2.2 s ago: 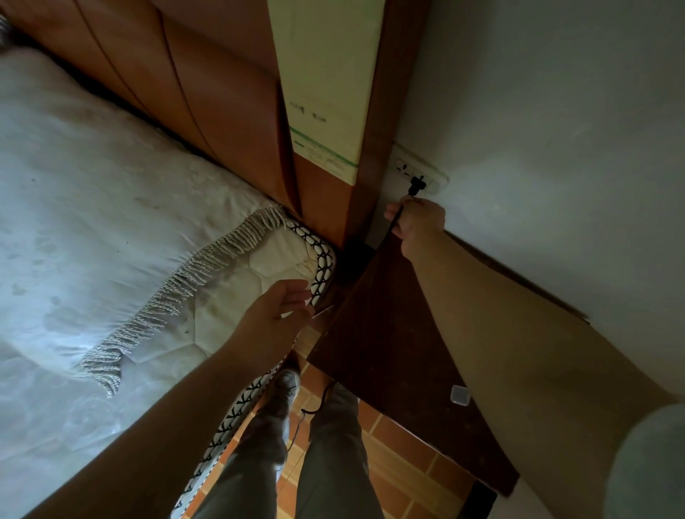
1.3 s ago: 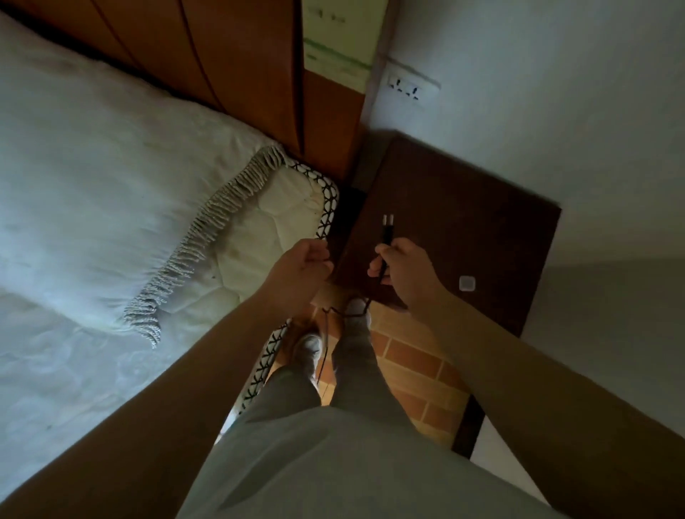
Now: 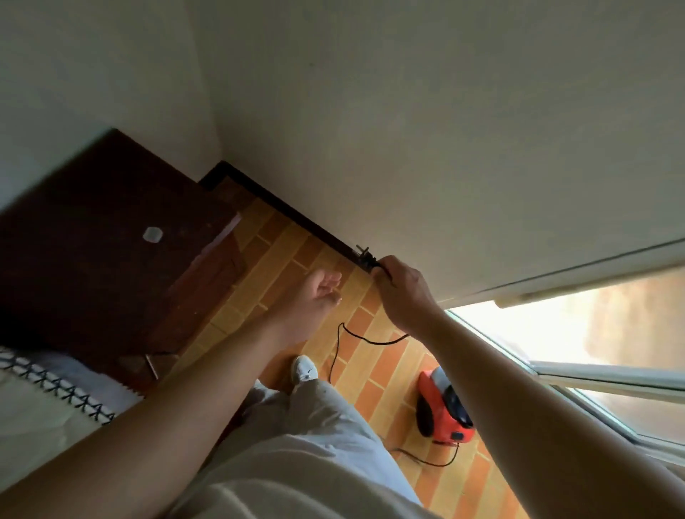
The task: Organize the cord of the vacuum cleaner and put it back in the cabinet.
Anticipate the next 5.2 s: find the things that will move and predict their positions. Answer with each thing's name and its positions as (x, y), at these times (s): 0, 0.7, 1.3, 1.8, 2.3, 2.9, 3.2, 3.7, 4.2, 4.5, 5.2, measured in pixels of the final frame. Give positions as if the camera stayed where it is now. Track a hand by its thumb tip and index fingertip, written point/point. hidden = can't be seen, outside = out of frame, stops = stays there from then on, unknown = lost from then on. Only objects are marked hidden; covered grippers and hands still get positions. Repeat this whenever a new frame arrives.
black power cord with plug: (368, 260) (453, 300) (472, 451) (398, 381) (369, 356) (359, 347) (356, 346) (352, 349) (378, 420) (381, 452) (384, 478)
left hand: (338, 294)/(339, 276) (401, 299)/(413, 293) (439, 369)/(445, 368) (384, 336)/(388, 338) (378, 331)/(382, 331) (376, 327)/(382, 327) (374, 324)/(380, 325) (373, 326)/(378, 328) (374, 372)/(378, 375) (405, 410)/(408, 412) (416, 438)/(419, 440)
right hand: (378, 268)/(374, 277) (445, 311)/(437, 314) (467, 447)/(456, 444) (395, 382)/(390, 382) (367, 356)/(362, 358) (348, 340)/(369, 356) (345, 345)/(359, 355) (351, 352)/(350, 353) (379, 415)/(375, 411) (385, 449)/(378, 442) (386, 475)/(381, 477)

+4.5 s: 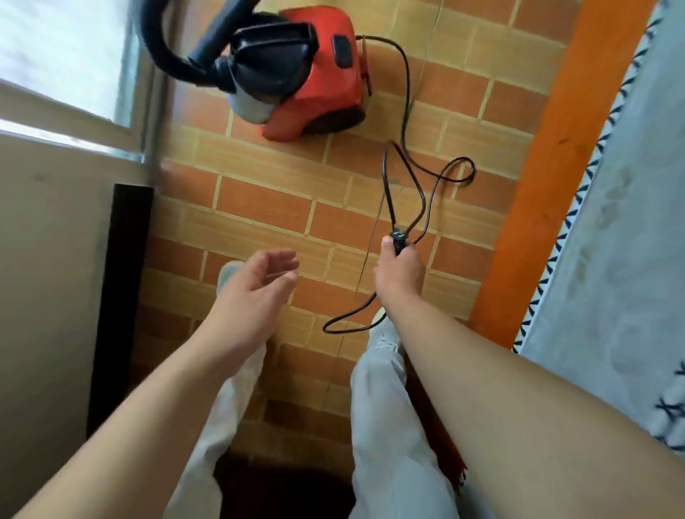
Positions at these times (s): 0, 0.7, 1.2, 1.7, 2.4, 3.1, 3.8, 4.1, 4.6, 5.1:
black power cord with plug: (399, 239) (440, 181) (439, 193) (431, 181) (463, 166) (494, 53) outside outside (273, 15) (281, 21)
black vacuum hose with wand: (214, 37) (214, 37) (214, 37) (214, 37) (214, 37) (214, 37) (214, 37) (214, 37) outside outside
left hand: (290, 271)/(296, 248) (355, 180)/(359, 167) (372, 192)/(373, 180) (372, 196)/(375, 185) (424, 134)/(399, 78) (423, 74)/(426, 88) (285, 0)/outside outside (261, 5)/outside (245, 5)/outside
right hand: (392, 234)/(384, 247) (436, 180)/(440, 184) (437, 198)/(453, 200) (427, 182)/(429, 188) (443, 152)/(447, 184) (473, 32)/(468, 43) outside outside (265, 44)/(278, 22) (271, 49)/(285, 26)

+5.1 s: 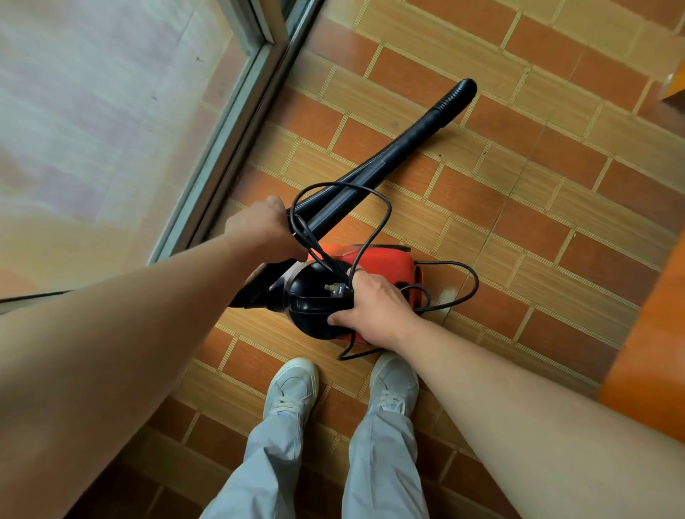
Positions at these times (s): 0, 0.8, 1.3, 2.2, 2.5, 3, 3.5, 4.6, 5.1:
black power cord with plug: (341, 288) (396, 257) (447, 217) (425, 225) (424, 181) (383, 166) (359, 194) (333, 283) (384, 258)
red canister vacuum cleaner: (353, 292) (353, 292) (353, 292) (353, 292) (353, 292) (353, 292) (353, 292) (349, 300) (389, 297)
black vacuum hose with wand: (342, 198) (312, 187) (366, 222) (353, 220) (356, 189) (336, 176) (325, 185) (189, 147) outside
left hand: (307, 255)/(279, 221) (284, 255)/(258, 220) (290, 302)/(290, 247) (303, 284)/(298, 233) (292, 288)/(278, 235) (287, 122)/(311, 183) (321, 226)/(328, 211) (226, 198)/(196, 166) outside
right hand: (326, 319)/(344, 288) (364, 265)/(368, 274) (402, 197)/(402, 211) (409, 223)/(418, 235) (383, 169)/(394, 197) (331, 182)/(347, 199) (314, 194)/(324, 221) (339, 321)/(342, 271) (370, 302)/(385, 277)

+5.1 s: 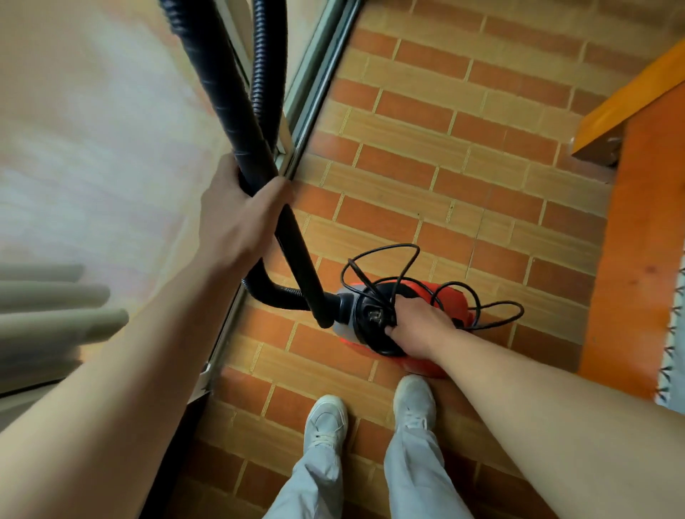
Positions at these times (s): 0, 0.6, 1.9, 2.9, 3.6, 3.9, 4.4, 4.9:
black power cord with plug: (391, 294) outside hidden hidden hidden hidden hidden hidden
red canister vacuum cleaner: (398, 323) outside hidden hidden hidden hidden hidden hidden
right hand: (386, 325)/(393, 307) outside unknown

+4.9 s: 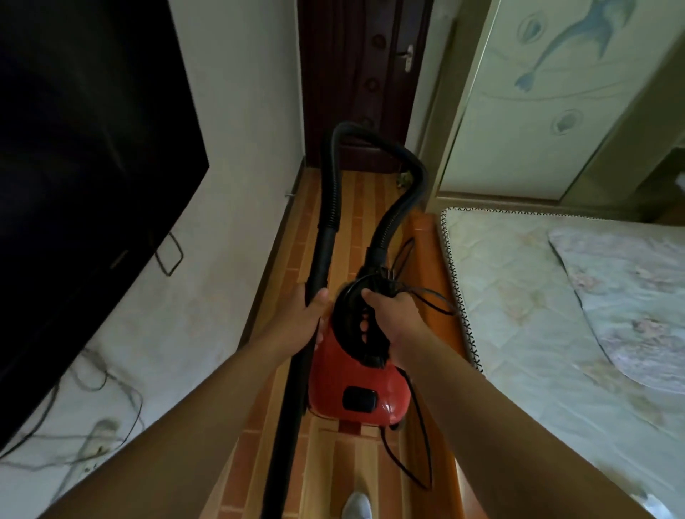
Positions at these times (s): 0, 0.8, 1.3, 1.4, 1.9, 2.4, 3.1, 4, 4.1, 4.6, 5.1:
black power cord with plug: (397, 285) (399, 140) (411, 108) (412, 102) (424, 85) (462, 89) (508, 85) (603, 99) (614, 101) (668, 112) outside
red canister vacuum cleaner: (360, 358) (369, 176) (390, 136) (391, 129) (396, 106) (435, 104) (480, 95) (573, 109) (583, 111) (634, 120) (675, 127)
black vacuum hose with wand: (325, 238) (362, 111) (386, 87) (387, 82) (410, 70) (455, 75) (511, 75) (599, 84) (609, 87) (657, 96) (676, 99)
left hand: (327, 287)/(325, 296) (359, 141)/(358, 145) (385, 110)/(383, 113) (386, 104)/(385, 107) (401, 87)/(402, 90) (442, 90)/(444, 94) (495, 85)/(495, 90) (585, 96)/(583, 100) (596, 98)/(592, 103) (644, 107)/(639, 111) (676, 113)/(673, 116)
right hand: (365, 294)/(362, 303) (381, 144)/(377, 149) (398, 112)/(395, 115) (398, 105)/(396, 109) (412, 87)/(410, 90) (450, 90)/(448, 92) (499, 86)/(497, 88) (591, 100)/(589, 102) (602, 102)/(600, 104) (654, 111)/(651, 116) outside/(684, 121)

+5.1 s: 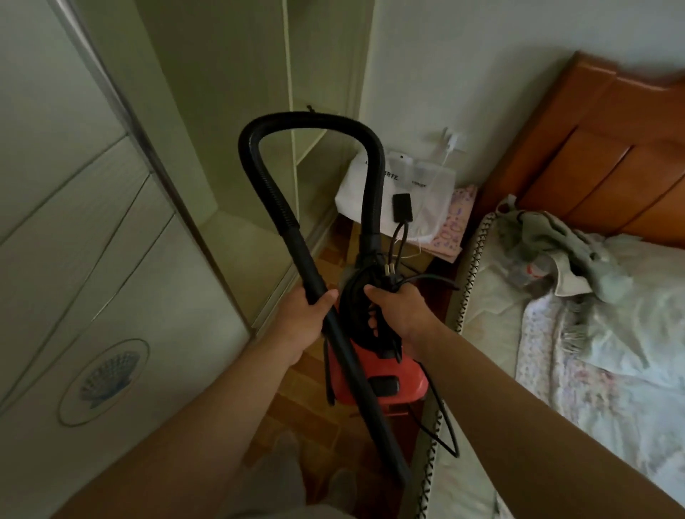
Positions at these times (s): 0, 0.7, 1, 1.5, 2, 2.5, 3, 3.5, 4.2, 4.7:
black power cord with plug: (395, 278) (356, 182) (334, 162) (288, 148) (254, 145) (238, 185) (231, 208) (226, 221) (217, 222) (224, 229)
red canister vacuum cleaner: (374, 345) (352, 232) (343, 204) (301, 183) (270, 178) (250, 214) (246, 232) (243, 244) stops
black vacuum hose with wand: (293, 238) (269, 184) (254, 176) (219, 191) (198, 201) (195, 246) (208, 262) (213, 272) (218, 286) (225, 294)
left hand: (334, 288)/(332, 295) (314, 209)/(315, 215) (305, 191)/(308, 200) (267, 187)/(271, 198) (241, 192)/(240, 205) (229, 234)/(225, 243) (237, 250)/(240, 250) (236, 258)/(239, 257) (238, 272)/(239, 267) (247, 280)/(247, 276)
right hand: (368, 288)/(368, 301) (340, 197)/(343, 206) (323, 178)/(327, 184) (281, 165)/(286, 170) (249, 161)/(252, 166) (234, 199)/(236, 204) (230, 220)/(231, 225) (224, 231)/(225, 236) (215, 233)/(217, 231) (227, 239)/(227, 234)

